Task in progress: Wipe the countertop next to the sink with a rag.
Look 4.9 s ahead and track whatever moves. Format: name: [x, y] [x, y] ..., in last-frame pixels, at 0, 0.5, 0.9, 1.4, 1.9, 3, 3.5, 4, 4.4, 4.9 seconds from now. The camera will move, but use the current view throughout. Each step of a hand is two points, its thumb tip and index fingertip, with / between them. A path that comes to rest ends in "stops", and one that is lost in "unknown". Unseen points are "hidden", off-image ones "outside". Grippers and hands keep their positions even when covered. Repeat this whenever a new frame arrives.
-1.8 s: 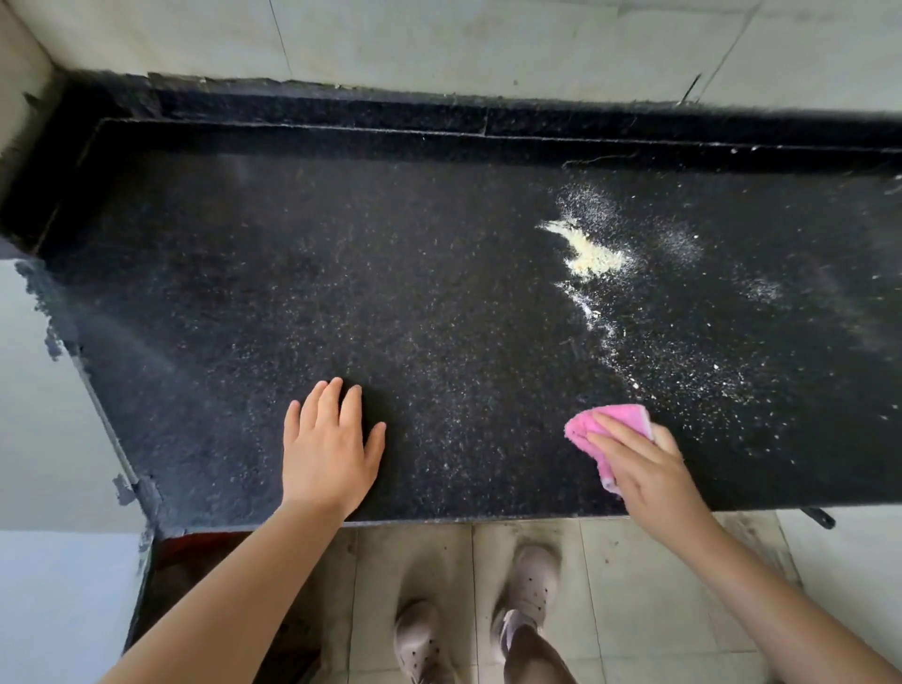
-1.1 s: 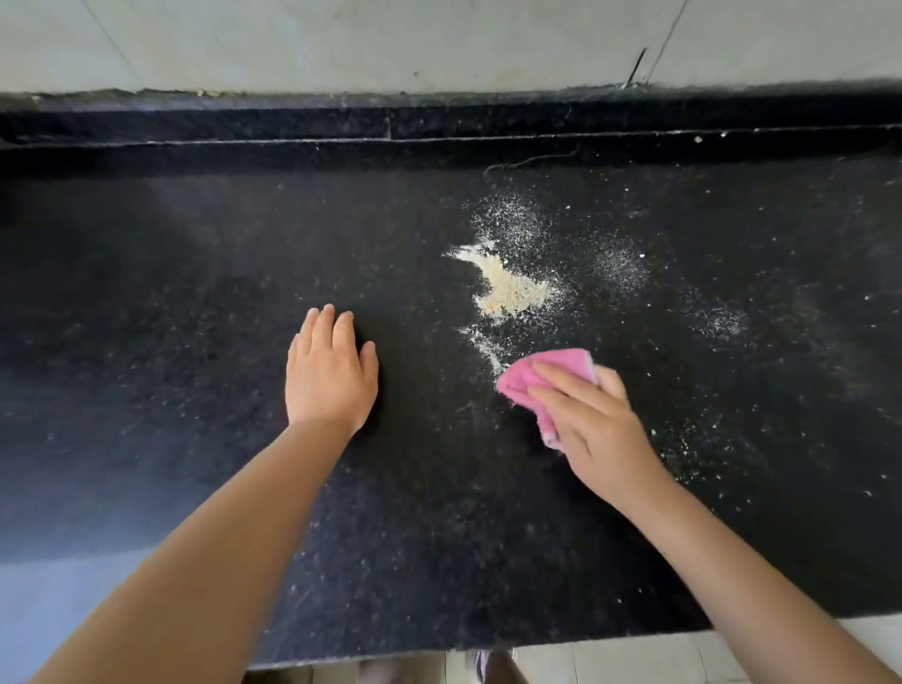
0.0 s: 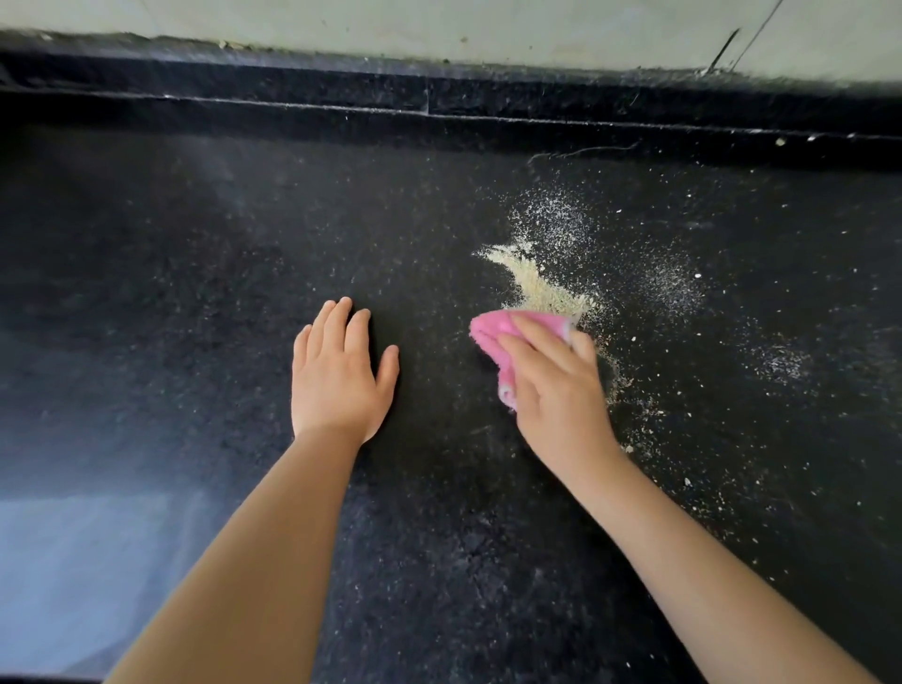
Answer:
pink rag: [516, 346] [563, 338] [466, 301] [537, 322] [590, 312] [475, 245] [464, 208] [573, 239] [512, 224] [493, 140]
pile of pale yellow crumbs: [544, 292] [544, 290] [579, 307] [579, 307] [662, 320] [648, 326] stops
left hand: [383, 340]/[353, 306] [365, 341]/[354, 310] [364, 346]/[353, 315] [367, 341]/[354, 317] [366, 370]/[354, 352] [389, 237]/[377, 197] [387, 244]/[375, 207] [384, 264]/[370, 244] [386, 258]/[369, 247] [409, 183]/[388, 147]
right hand: [520, 357]/[500, 332] [556, 360]/[535, 325] [460, 339]/[451, 306] [542, 338]/[524, 314] [594, 321]/[572, 297] [473, 259]/[466, 240] [460, 226]/[452, 214] [576, 246]/[566, 233] [505, 247]/[488, 218] [494, 137]/[480, 150]

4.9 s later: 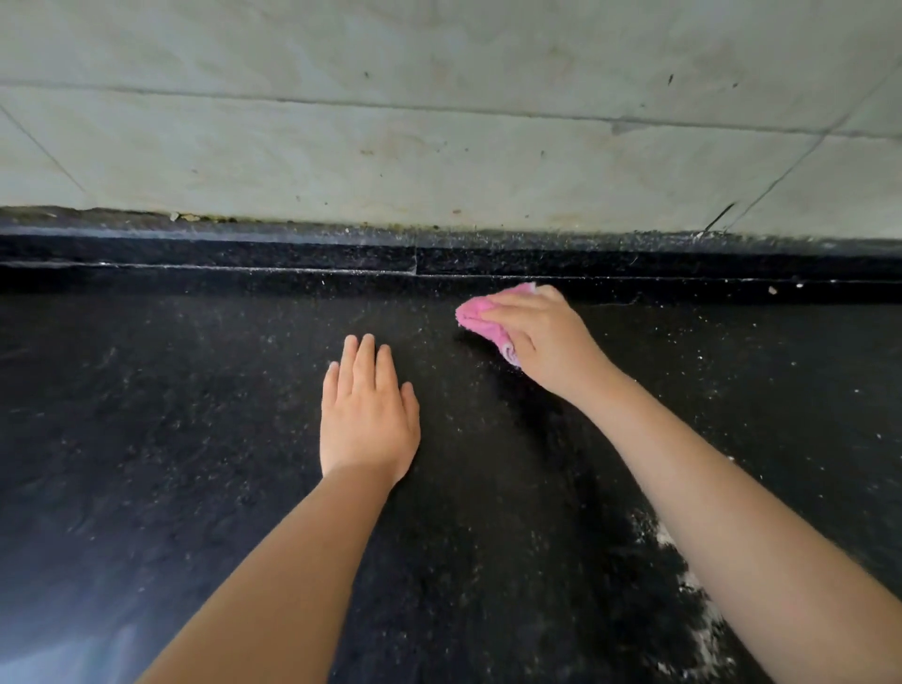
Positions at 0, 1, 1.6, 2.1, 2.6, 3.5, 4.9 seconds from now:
pink rag: [496, 317] [569, 373] [602, 381] [608, 323] [582, 296] [701, 342] [707, 313]
left hand: [402, 368]/[374, 322] [402, 375]/[375, 342] [403, 375]/[375, 340] [399, 372]/[375, 331] [399, 373]/[376, 332] [400, 370]/[378, 328] [540, 376]/[514, 361]
right hand: [499, 321]/[479, 322] [571, 371]/[543, 391] [599, 385]/[571, 402] [612, 315]/[574, 315] [604, 287]/[584, 291] [692, 329]/[648, 333] [729, 309]/[698, 315]

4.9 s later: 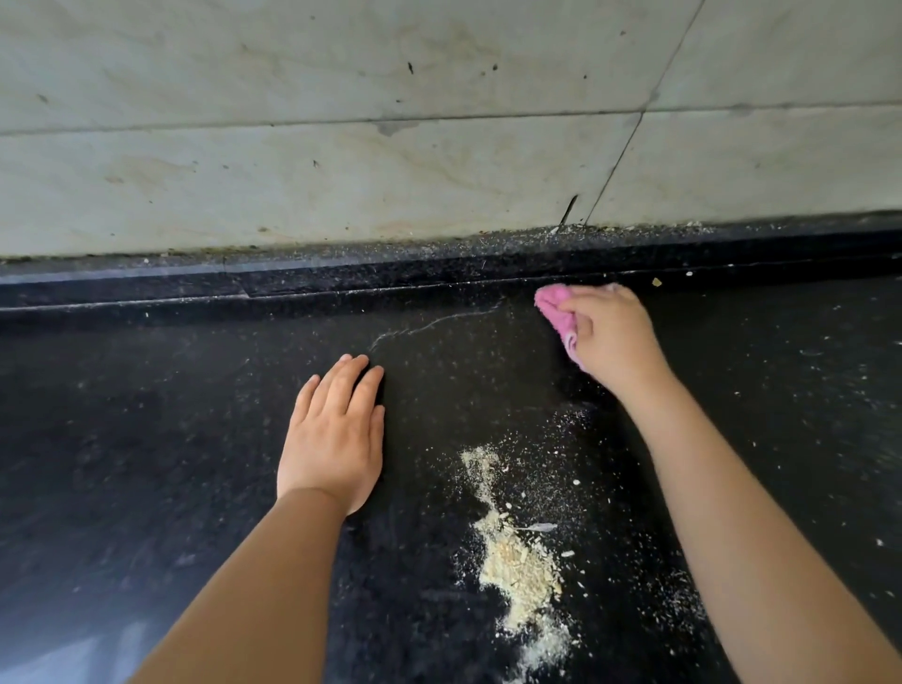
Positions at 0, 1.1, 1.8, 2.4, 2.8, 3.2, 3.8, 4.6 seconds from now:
pink rag: [565, 317] [531, 293] [534, 400] [513, 331] [517, 393] [363, 307] [461, 371] [534, 402]
right hand: [583, 312]/[560, 319] [533, 304]/[514, 314] [520, 369]/[486, 380] [513, 312]/[468, 315] [513, 388]/[471, 402] [370, 317]/[346, 305] [464, 366]/[430, 372] [546, 406]/[507, 399]

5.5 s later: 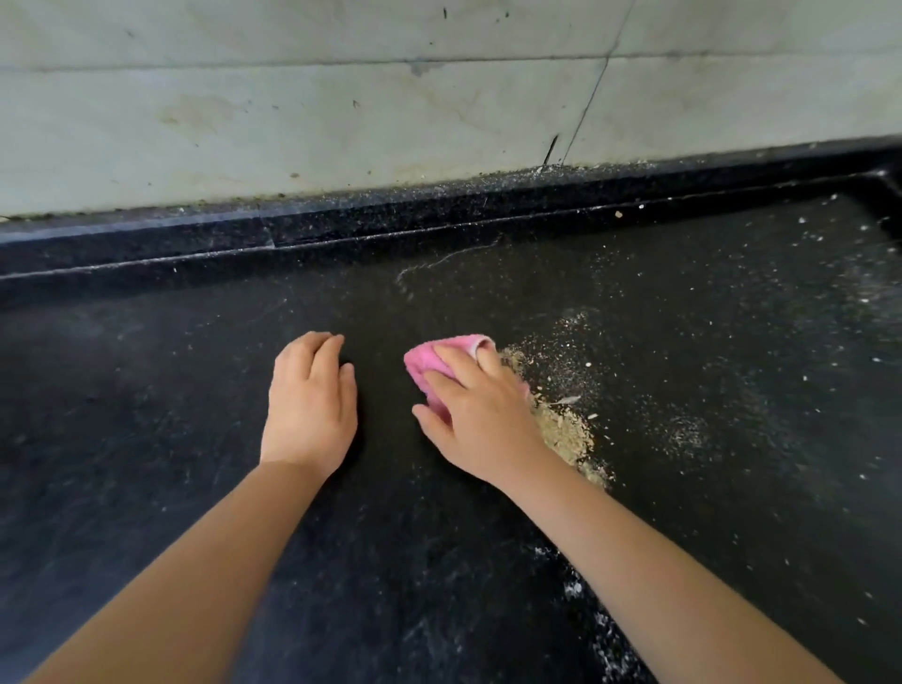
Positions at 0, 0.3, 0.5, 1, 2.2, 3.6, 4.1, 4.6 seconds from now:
pink rag: [448, 368] [538, 322] [584, 301] [510, 346] [476, 458] [625, 475] [624, 505] outside
pile of pale yellow crumbs: [561, 430] [642, 390] stops
left hand: [340, 368]/[328, 347] [367, 389]/[351, 368] [364, 383]/[353, 360] [360, 387]/[348, 363] [365, 383]/[365, 344] [465, 599]/[439, 550] [480, 594]/[445, 551] [473, 594]/[442, 541]
right hand: [427, 398]/[430, 389] [545, 351]/[506, 332] [592, 328]/[561, 312] [522, 366]/[481, 343] [481, 512]/[453, 478] [634, 506]/[589, 467] [640, 546]/[604, 518] outside

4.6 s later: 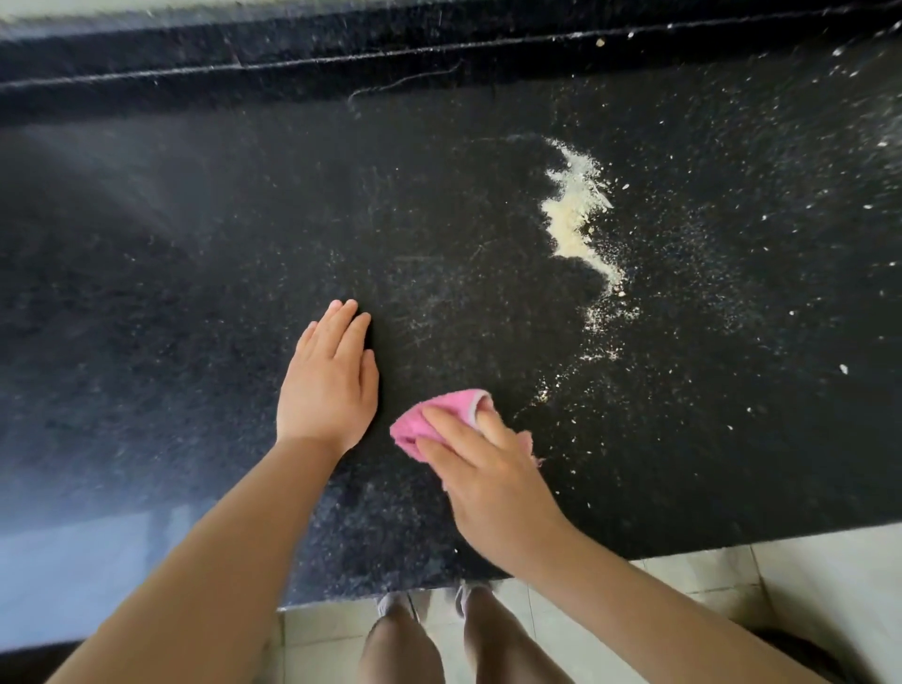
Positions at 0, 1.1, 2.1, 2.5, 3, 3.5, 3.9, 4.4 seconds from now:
pink rag: [444, 424] [478, 444] [596, 412] [493, 349] [574, 415] [641, 390] [800, 298] [763, 279]
left hand: [362, 349]/[353, 319] [355, 434]/[345, 398] [355, 438]/[348, 399] [353, 441]/[349, 415] [426, 369]/[419, 344] [514, 272]/[492, 229] [508, 282]/[489, 248] [513, 282]/[487, 255]
right hand: [454, 464]/[416, 439] [487, 478]/[459, 441] [593, 433]/[557, 393] [500, 385]/[483, 364] [579, 440]/[546, 416] [662, 401]/[616, 400] [800, 314]/[774, 286] [762, 293]/[730, 274]

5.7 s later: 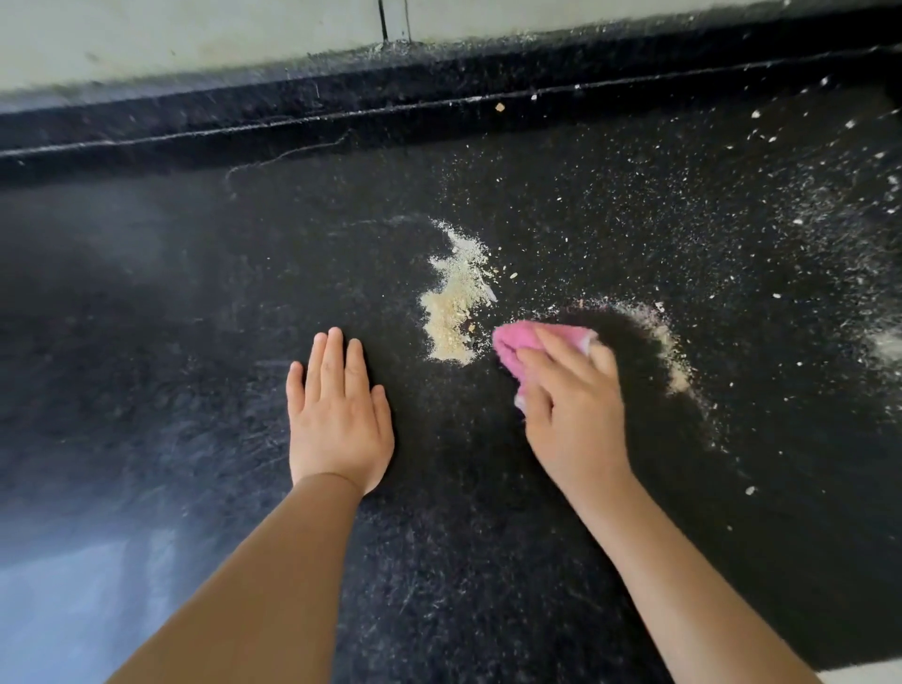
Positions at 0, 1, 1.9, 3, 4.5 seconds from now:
pink rag: [538, 353] [542, 327] [377, 284] [493, 244] [263, 233]
pile of pale yellow crumbs: [454, 306] [454, 306] [454, 306] [563, 317] [511, 299]
left hand: [374, 381]/[343, 337] [264, 346]/[252, 303] [253, 257]/[246, 220] [247, 260]/[248, 228] [106, 310]/[105, 291]
right hand: [537, 369]/[517, 352] [537, 341]/[514, 320] [365, 295]/[354, 279] [481, 244]/[484, 237] [260, 257]/[227, 223]

